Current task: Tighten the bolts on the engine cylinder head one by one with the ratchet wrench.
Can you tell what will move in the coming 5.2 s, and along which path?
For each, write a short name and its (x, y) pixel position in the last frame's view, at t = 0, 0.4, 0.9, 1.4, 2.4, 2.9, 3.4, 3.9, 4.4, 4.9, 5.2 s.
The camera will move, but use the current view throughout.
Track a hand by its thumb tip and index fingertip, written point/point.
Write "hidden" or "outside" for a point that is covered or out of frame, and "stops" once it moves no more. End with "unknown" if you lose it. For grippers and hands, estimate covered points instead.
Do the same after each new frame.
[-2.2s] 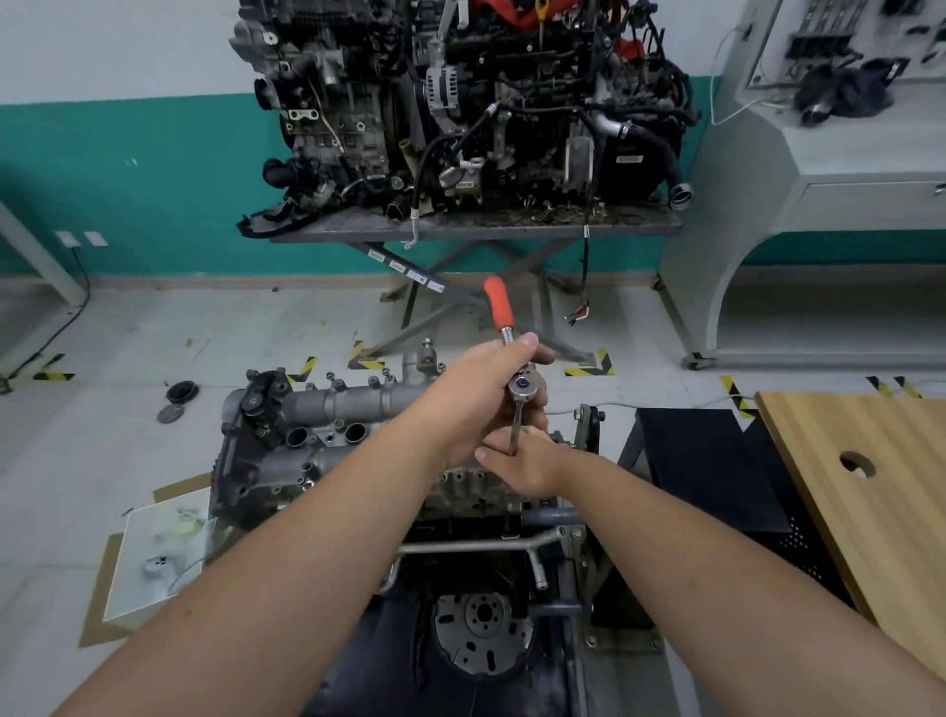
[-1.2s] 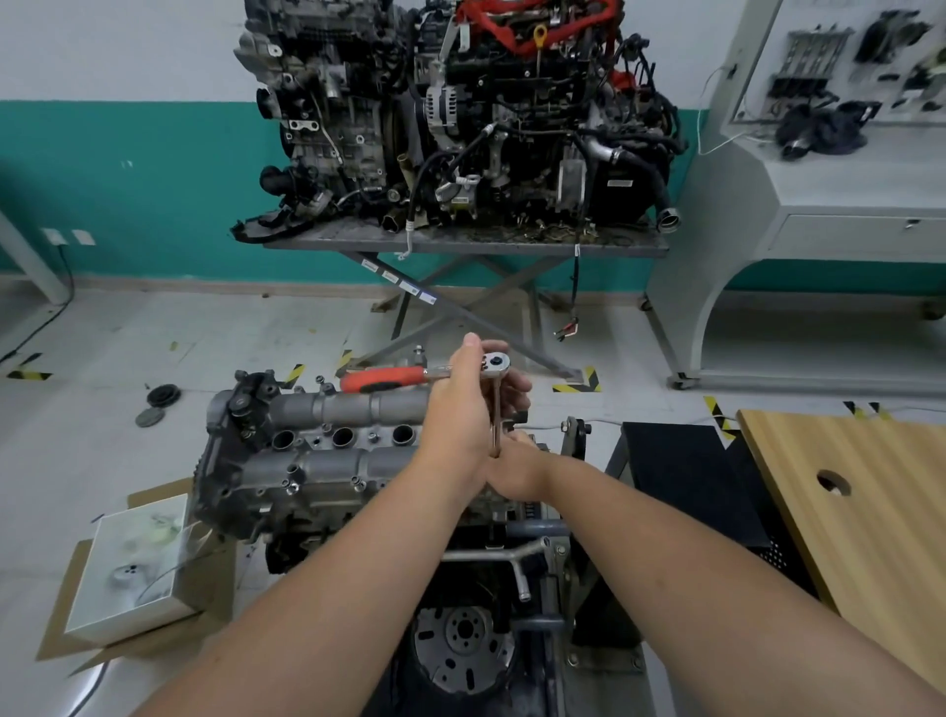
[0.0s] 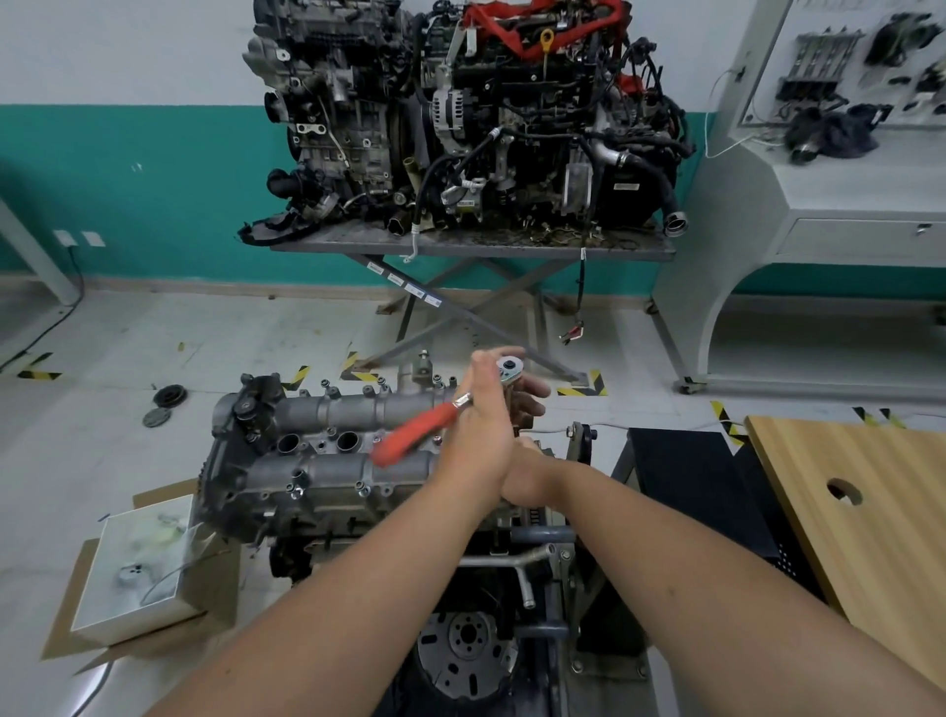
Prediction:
red-handled ratchet wrench with extension: (463, 401) (476, 349) (523, 354) (533, 412) (501, 350) (552, 447) (466, 358) (513, 352) (501, 421) (480, 356) (511, 353)
left hand: (482, 342)/(529, 354) (497, 340)/(510, 361) (530, 375)/(529, 396) (566, 392)/(522, 390) (526, 373)/(532, 396) (577, 444)/(525, 438) (491, 347)/(504, 367) (529, 372)/(533, 389) (536, 363)/(533, 363) (508, 360)/(514, 378) (530, 378)/(533, 389)
right hand: (488, 466)/(481, 486) (466, 458)/(460, 441) (467, 461)/(461, 439) (475, 454)/(464, 453) (468, 461)/(462, 438) unknown

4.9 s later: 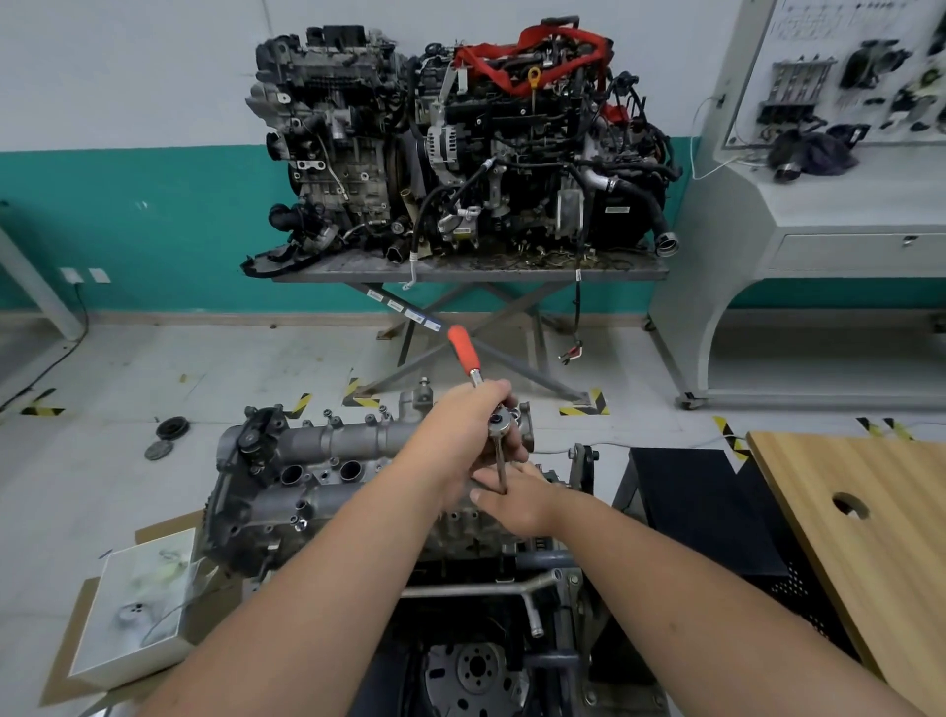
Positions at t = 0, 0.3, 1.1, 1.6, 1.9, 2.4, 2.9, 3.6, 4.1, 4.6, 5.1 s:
red-handled ratchet wrench with extension: (479, 383) (509, 379) (479, 378) (488, 377) (577, 430) (446, 402) (481, 380) (469, 343) (391, 361) (422, 363) (505, 438)
left hand: (505, 387)/(512, 405) (527, 405)/(531, 415) (508, 363)/(524, 391) (521, 392)/(513, 409) (565, 417)/(532, 427) (493, 368)/(528, 400) (523, 377)/(516, 401) (488, 356)/(513, 347) (413, 371)/(423, 364) (438, 384)/(446, 389) (468, 424)/(452, 421)
right hand: (472, 486)/(462, 496) (469, 489)/(460, 464) (470, 487)/(465, 504) (470, 487)/(464, 465) (475, 488)/(458, 491) (469, 486)/(456, 500) (493, 499)/(501, 505) (461, 462)/(471, 486) (419, 482)/(434, 509) (418, 490)/(441, 518) (420, 489)/(440, 504)

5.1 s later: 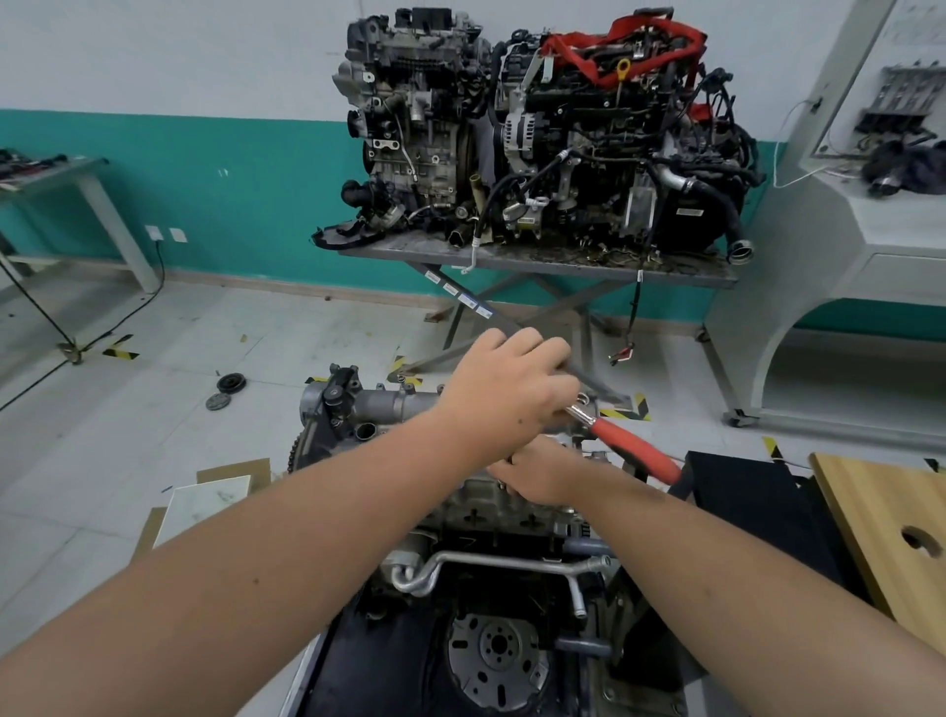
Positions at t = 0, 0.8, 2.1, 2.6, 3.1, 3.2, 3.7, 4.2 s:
red-handled ratchet wrench with extension: (585, 418) (532, 354) (467, 368) (577, 367) (498, 405) (489, 398) (474, 359) (535, 403)
left hand: (558, 398)/(543, 394) (538, 332)/(543, 378) (504, 477)/(504, 475) (501, 480)/(498, 482) (493, 480)/(491, 473) (499, 482)/(493, 482) (499, 481)/(500, 482) (493, 479)/(489, 486)
right hand: (492, 458)/(507, 475) (541, 321)/(515, 368) (476, 367)/(482, 356) (528, 333)/(511, 342) (478, 368)/(475, 360) (478, 373)/(474, 360) (482, 363)/(493, 381) (487, 347)/(472, 332)

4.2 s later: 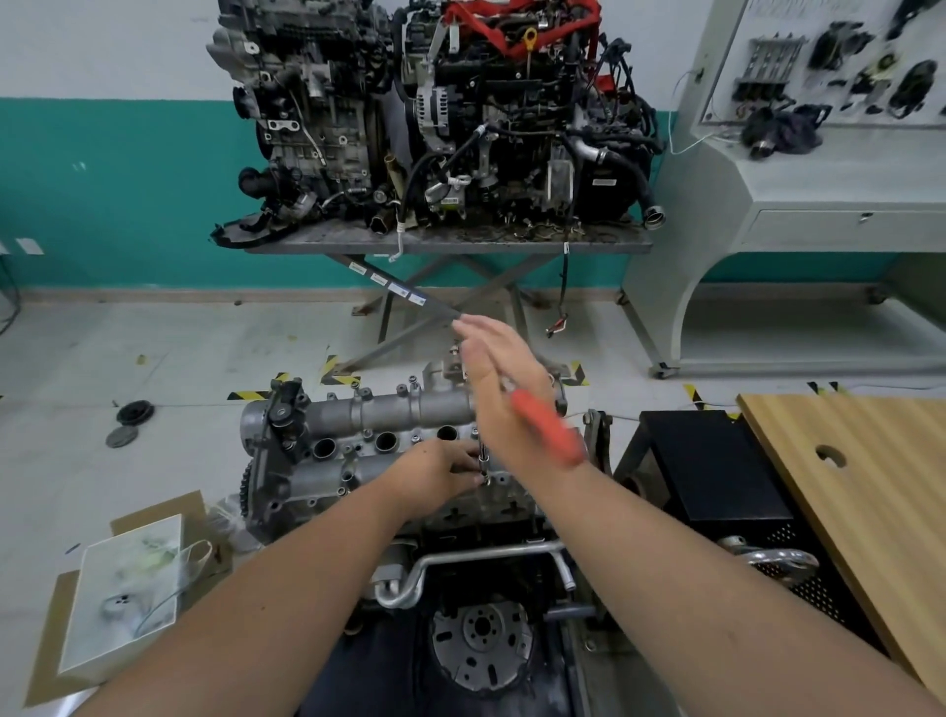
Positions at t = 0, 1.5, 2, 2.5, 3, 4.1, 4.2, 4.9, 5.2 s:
red-handled ratchet wrench with extension: (513, 392) (473, 401) (456, 391) (436, 358) (531, 379) (462, 333) (496, 348) (445, 393) (425, 385)
right hand: (465, 343)/(444, 328) (461, 366)/(438, 341) (469, 382)/(440, 352) (447, 350)/(451, 367) (473, 338)/(453, 320) (462, 342)/(460, 365) (467, 338)/(464, 345) (455, 386)/(438, 355) (434, 374)/(413, 342)

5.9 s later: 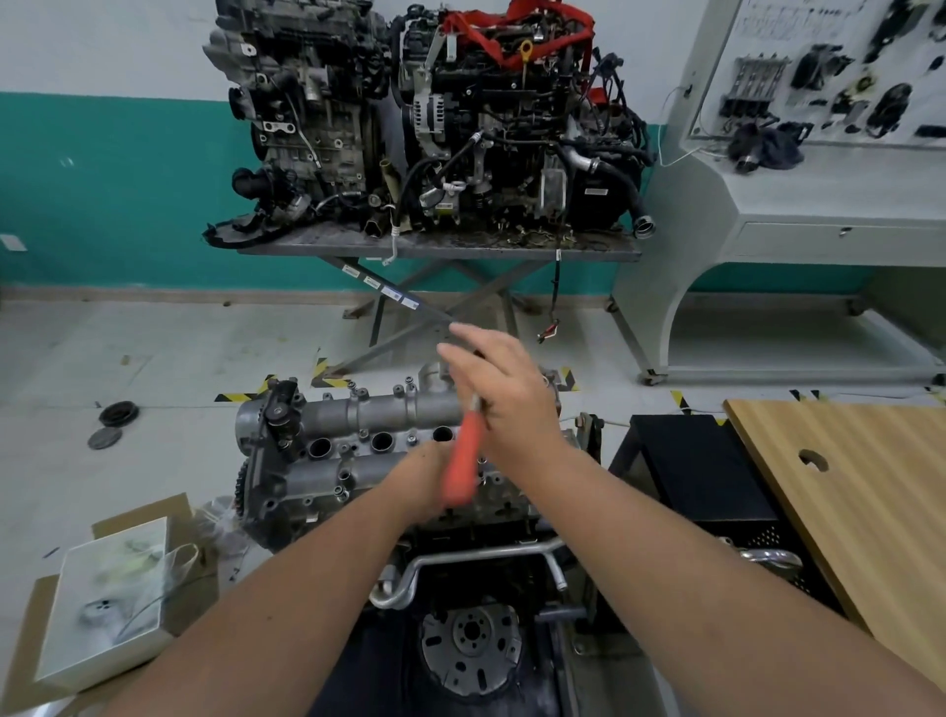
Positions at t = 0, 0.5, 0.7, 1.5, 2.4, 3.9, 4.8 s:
red-handled ratchet wrench with extension: (475, 409) (444, 392) (435, 386) (515, 385) (423, 362) (436, 359) (444, 396)
left hand: (473, 474)/(476, 463) (474, 476)/(463, 488) (476, 477)/(473, 485) (476, 477)/(475, 481) (476, 479)/(465, 493) (477, 478)/(478, 485) (472, 480)/(470, 482)
right hand: (460, 370)/(441, 344) (455, 384)/(428, 345) (444, 373)/(428, 341) (470, 345)/(453, 320) (428, 351)/(441, 369) (447, 352)/(454, 365) (469, 378)/(450, 358)

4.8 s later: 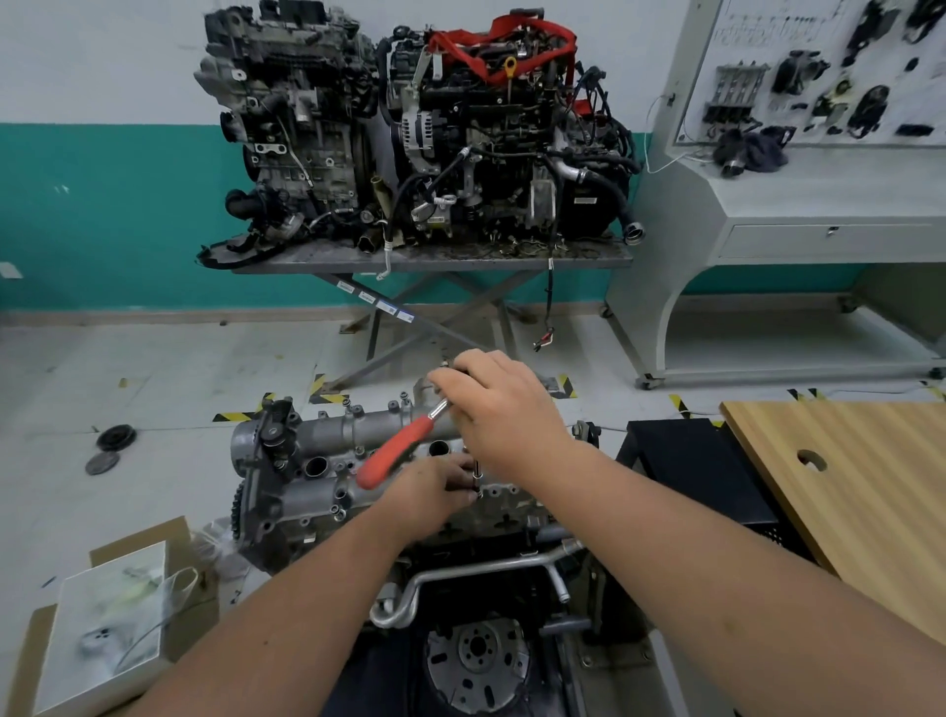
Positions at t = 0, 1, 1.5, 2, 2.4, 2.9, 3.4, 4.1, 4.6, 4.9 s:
red-handled ratchet wrench with extension: (438, 411) (430, 367) (534, 377) (452, 412) (437, 406) (534, 378) (441, 412) (421, 381) (512, 401) (450, 416)
right hand: (461, 393)/(441, 374) (440, 361)/(443, 381) (477, 351)/(474, 354) (460, 403)/(436, 374) (440, 398)/(427, 360) (481, 350)/(484, 358) (454, 396)/(441, 381) (430, 371)/(427, 372) (468, 360)/(447, 351) (464, 398)/(439, 377)

